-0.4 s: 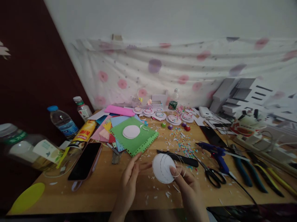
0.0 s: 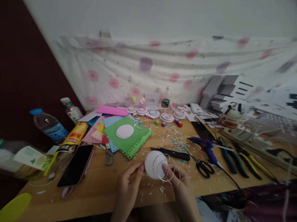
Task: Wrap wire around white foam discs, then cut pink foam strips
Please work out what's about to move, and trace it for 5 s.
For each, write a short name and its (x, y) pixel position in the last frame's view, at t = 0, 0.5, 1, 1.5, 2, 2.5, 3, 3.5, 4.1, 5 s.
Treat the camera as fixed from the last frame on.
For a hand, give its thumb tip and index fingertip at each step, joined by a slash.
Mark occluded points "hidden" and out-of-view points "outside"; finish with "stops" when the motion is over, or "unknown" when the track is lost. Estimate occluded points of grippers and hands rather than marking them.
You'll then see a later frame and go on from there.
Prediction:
white foam disc with wire: (156, 165) (159, 164) (159, 163) (159, 163) (159, 162) (162, 166) (164, 170) (164, 175) (158, 178) (157, 179)
left hand: (145, 164)/(147, 163) (148, 161)/(146, 159) (149, 161)/(147, 158) (149, 161)/(144, 152) (151, 164)/(147, 153) (154, 170)/(148, 156) (154, 176)/(149, 158) (151, 169)/(145, 153) (166, 167)/(155, 146) (166, 166)/(152, 143)
right hand: (164, 165)/(163, 175) (167, 165)/(166, 174) (166, 164)/(165, 173) (166, 164)/(165, 174) (167, 164)/(166, 172) (171, 168)/(171, 177) (174, 176)/(174, 187) (171, 179)/(173, 189) (166, 182)/(170, 194) (164, 181)/(166, 189)

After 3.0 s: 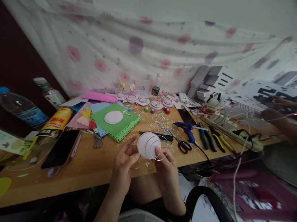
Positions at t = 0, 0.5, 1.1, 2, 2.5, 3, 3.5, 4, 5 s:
white foam disc with wire: (149, 146) (148, 149) (143, 152) (143, 153) (144, 153) (146, 153) (146, 152) (148, 151) (155, 151)
left hand: (140, 150)/(136, 137) (137, 144)/(132, 132) (150, 142)/(142, 126) (150, 140)/(139, 124) (146, 138)/(136, 123) (147, 137)/(136, 126) (144, 137)/(136, 127) (142, 140)/(135, 131) (146, 152)/(151, 137)
right hand: (157, 148)/(157, 158) (154, 151)/(155, 159) (150, 154)/(152, 163) (149, 154)/(150, 160) (150, 153)/(152, 160) (154, 152)/(155, 159) (154, 151)/(155, 159) (157, 149)/(156, 158) (166, 151)/(165, 157)

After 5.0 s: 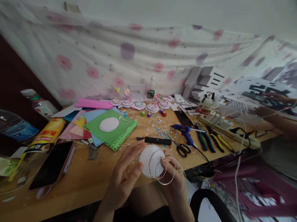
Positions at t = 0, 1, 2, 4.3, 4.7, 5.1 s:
white foam disc with wire: (152, 161) (147, 148) (149, 137) (180, 143) (165, 144) (157, 141)
left hand: (142, 163)/(146, 146) (136, 157)/(137, 153) (149, 172)/(155, 172) (150, 147)/(152, 152) (155, 141)/(155, 146) (150, 141)/(150, 144)
right hand: (163, 160)/(162, 165) (158, 146)/(155, 151) (156, 139)/(157, 144) (179, 148)/(172, 146) (163, 149)/(162, 147) (154, 148)/(154, 145)

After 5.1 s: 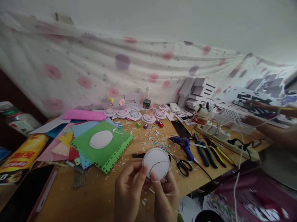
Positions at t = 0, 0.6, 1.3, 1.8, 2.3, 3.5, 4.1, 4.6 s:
white foam disc with wire: (156, 164) (156, 163) (157, 165) (165, 156) (162, 165) (135, 187) (134, 185) (137, 188)
left hand: (147, 166)/(148, 169) (150, 169)/(150, 165) (142, 175)/(146, 184) unknown
right hand: (152, 173)/(152, 167) (152, 171)/(155, 162) (154, 172)/(155, 168) (166, 160)/(163, 157) (163, 172)/(157, 172) (143, 170)/(138, 187) (144, 173)/(127, 171) (150, 173)/(131, 167)

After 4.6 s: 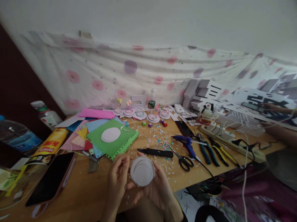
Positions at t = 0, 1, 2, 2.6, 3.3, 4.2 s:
left hand: (129, 157)/(131, 161) (137, 162)/(137, 166) (138, 163)/(140, 160) (133, 159)/(133, 164) (139, 173)/(138, 153) (143, 182)/(137, 160)
right hand: (153, 161)/(137, 156) (149, 160)/(140, 158) (148, 160)/(140, 158) (147, 159)/(139, 158) (149, 157)/(139, 153) (147, 172)/(137, 159)

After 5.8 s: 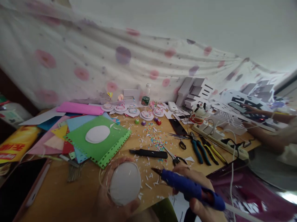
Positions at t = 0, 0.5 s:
white foam disc with wire: (125, 183) (127, 198)
blue hot glue gun: (188, 187) (187, 211)
left hand: (138, 190)/(120, 159) (138, 210)/(123, 168)
right hand: (191, 198)/(177, 186) outside/(178, 200)

